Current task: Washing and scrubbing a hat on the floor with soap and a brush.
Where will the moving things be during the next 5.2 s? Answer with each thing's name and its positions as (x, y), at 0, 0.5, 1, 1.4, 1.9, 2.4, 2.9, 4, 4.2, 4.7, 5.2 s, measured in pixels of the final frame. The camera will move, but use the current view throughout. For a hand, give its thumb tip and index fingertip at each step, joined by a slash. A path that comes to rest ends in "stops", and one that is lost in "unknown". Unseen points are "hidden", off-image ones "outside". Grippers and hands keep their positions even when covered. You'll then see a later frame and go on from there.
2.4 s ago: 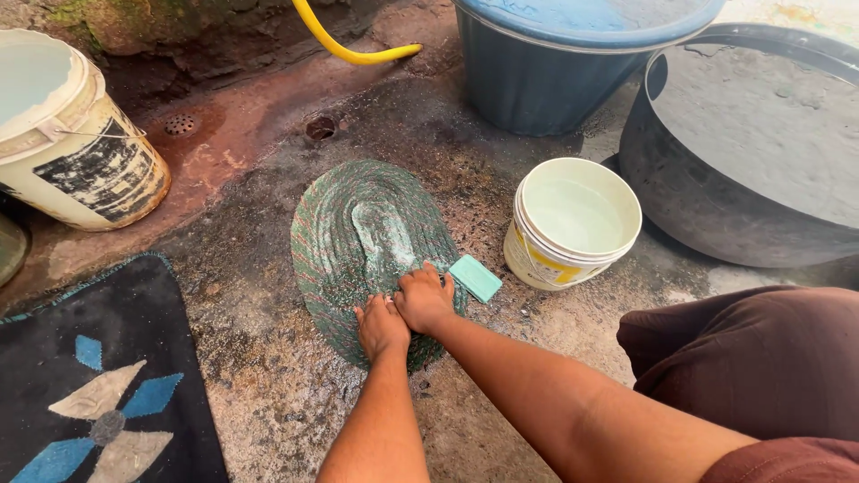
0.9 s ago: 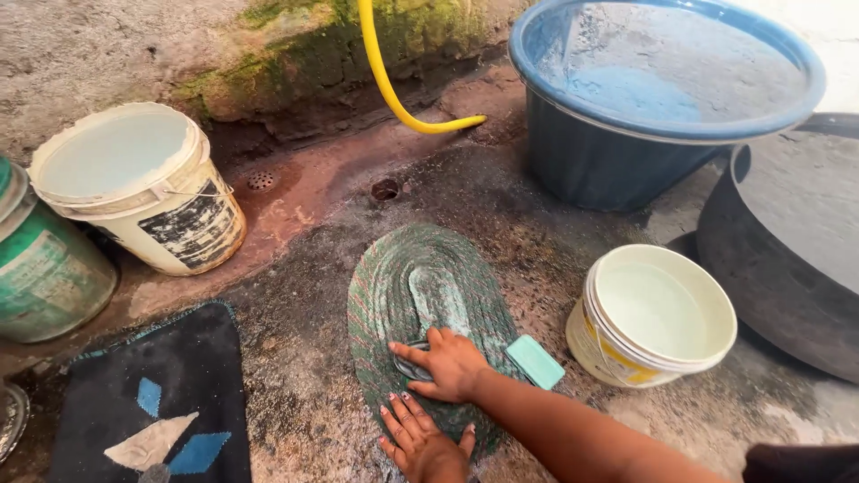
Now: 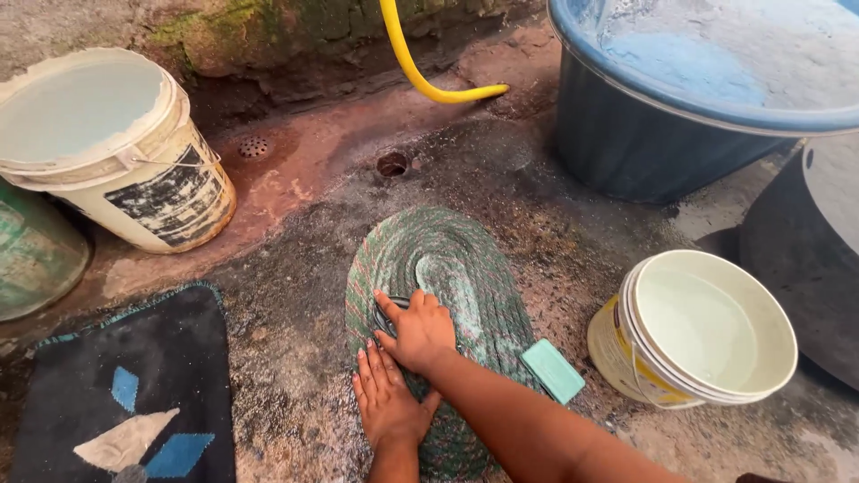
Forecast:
dark oval scrub brush: (395, 315) (389, 334) (393, 339) (387, 301) (379, 264) (380, 270) (415, 310) (440, 337) (452, 295) (465, 364) (470, 316)
left hand: (445, 396)/(378, 346) (444, 400)/(373, 347) (431, 389)/(372, 343) (408, 370)/(371, 340) stops
right hand: (378, 334)/(375, 291) (376, 356)/(370, 313) (385, 366)/(375, 321) (372, 325)/(368, 286) (362, 283)/(362, 250) (361, 285)/(361, 250) (395, 331)/(394, 290) (421, 357)/(420, 311) (433, 314)/(433, 274) (449, 379)/(448, 328) (449, 338)/(458, 293)

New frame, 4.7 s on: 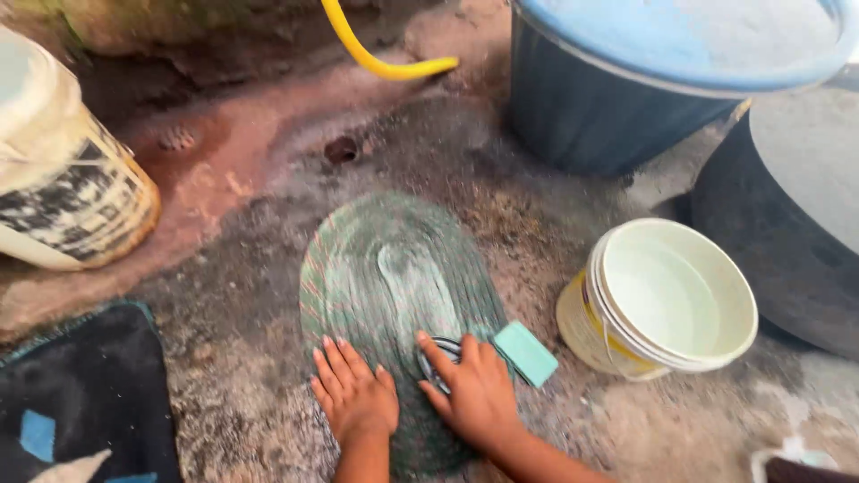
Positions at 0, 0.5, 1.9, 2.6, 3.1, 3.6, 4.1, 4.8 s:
dark oval scrub brush: (442, 358) (443, 306) (466, 353) (484, 316) (481, 390) (469, 324) (424, 300) (384, 297)
left hand: (379, 361)/(337, 335) (379, 361)/(338, 334) (432, 382)/(393, 349) (435, 381)/(393, 350) (436, 385)/(395, 353) (436, 396)/(397, 357) (438, 401)/(400, 362) (387, 369)/(363, 351)
right hand: (425, 376)/(420, 322) (422, 332)/(428, 283) (445, 379)/(448, 329) (459, 338)/(466, 294) (454, 410)/(469, 359) (440, 346)/(457, 301) (403, 323)/(405, 282) (370, 323)/(361, 282)

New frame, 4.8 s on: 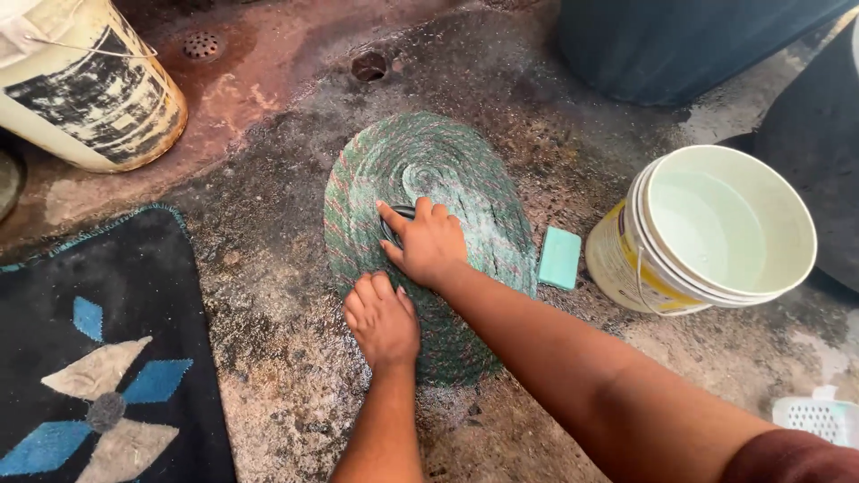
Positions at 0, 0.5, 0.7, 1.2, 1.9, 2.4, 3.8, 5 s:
dark oval scrub brush: (401, 223) (375, 212) (367, 195) (359, 178) (373, 174) (364, 218) (387, 191) (407, 255)
left hand: (402, 294)/(379, 276) (390, 292)/(355, 266) (391, 294)/(355, 267) (390, 290)/(354, 265) (388, 287)/(352, 260) (393, 292)/(356, 263) (390, 282)/(354, 256) (388, 285)/(351, 258)
right hand: (387, 247)/(380, 206) (357, 238)/(343, 202) (354, 219)/(348, 183) (340, 197)/(333, 161) (356, 195)/(350, 159) (355, 246)/(339, 208) (370, 216)/(361, 182) (402, 280)/(379, 242)

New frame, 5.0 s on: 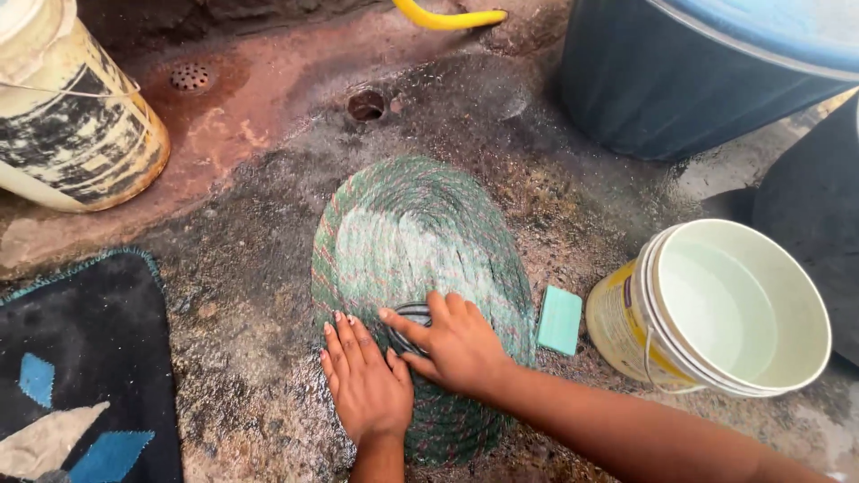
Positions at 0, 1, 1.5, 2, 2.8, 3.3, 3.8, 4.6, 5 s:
dark oval scrub brush: (412, 325) (452, 237) (464, 263) (467, 337) (481, 279) (451, 345) (477, 338) (490, 358) (499, 259)
left hand: (388, 352)/(349, 320) (388, 350)/(349, 319) (388, 351)/(349, 319) (391, 350)/(352, 318) (391, 348)/(351, 314) (408, 351)/(379, 320) (439, 347)/(395, 310) (431, 346)/(395, 313) (432, 345)/(397, 311)
right hand: (405, 352)/(381, 309) (433, 259)/(429, 217) (450, 286)/(437, 244) (459, 375)/(430, 331) (463, 304)/(454, 259) (438, 379)/(427, 328) (451, 367)/(452, 311) (462, 379)/(471, 324) (469, 280)/(486, 236)

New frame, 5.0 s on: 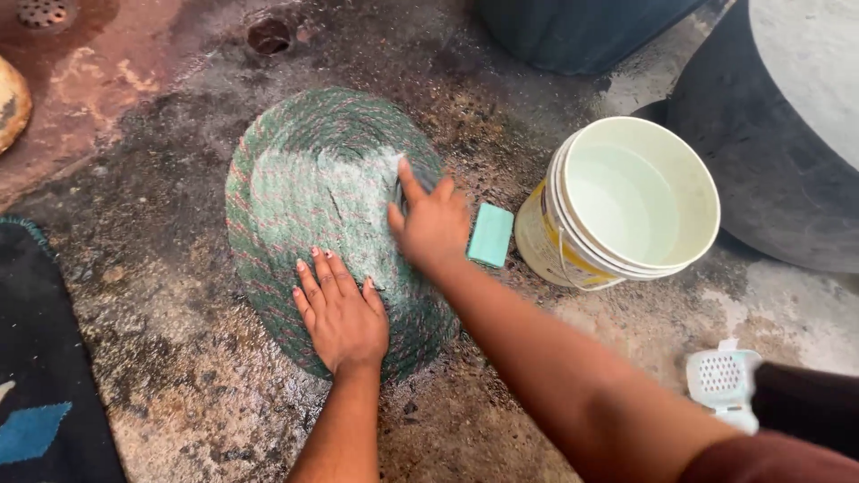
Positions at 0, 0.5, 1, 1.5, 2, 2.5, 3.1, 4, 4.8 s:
dark oval scrub brush: (420, 190) (409, 175) (401, 241) (401, 269) (377, 200) (381, 204) (376, 231) (359, 211) (388, 230)
right hand: (393, 214)/(405, 169) (387, 190)/(400, 149) (376, 257)/(387, 213) (372, 291)/(380, 242) (359, 223)/(364, 177) (359, 227)/(362, 180) (353, 252)/(355, 205) (338, 227)/(341, 182) (367, 252)/(369, 204)

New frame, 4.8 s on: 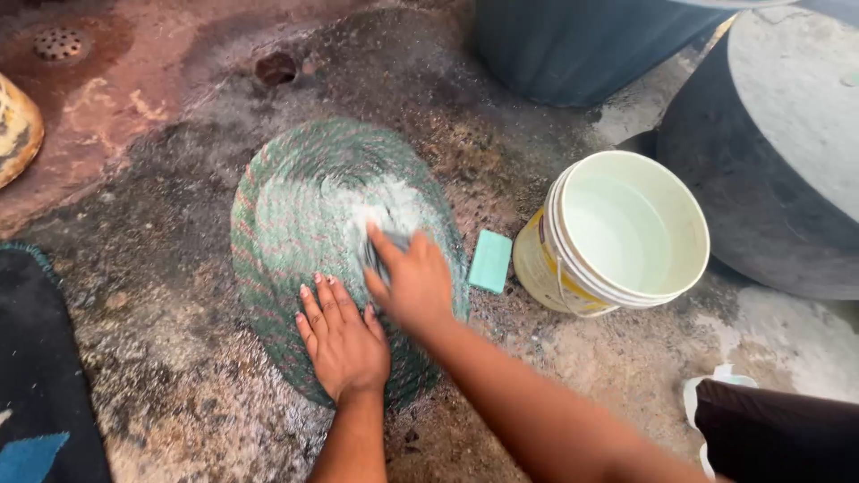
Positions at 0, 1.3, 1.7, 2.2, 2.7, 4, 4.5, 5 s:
dark oval scrub brush: (389, 252) (423, 219) (418, 251) (411, 298) (361, 225) (310, 217) (293, 217) (303, 257)
left hand: (366, 309)/(329, 280) (366, 308)/(327, 281) (365, 306)/(326, 279) (367, 306)/(327, 279) (363, 308)/(325, 280) (318, 294)/(289, 265) (316, 293)/(280, 265) (317, 295)/(274, 265)
right hand: (369, 274)/(371, 227) (401, 235)/(413, 191) (398, 267)/(406, 223) (387, 318)/(394, 268) (341, 247)/(345, 201) (290, 245)/(286, 199) (273, 239)/(272, 197) (280, 281)/(277, 235)

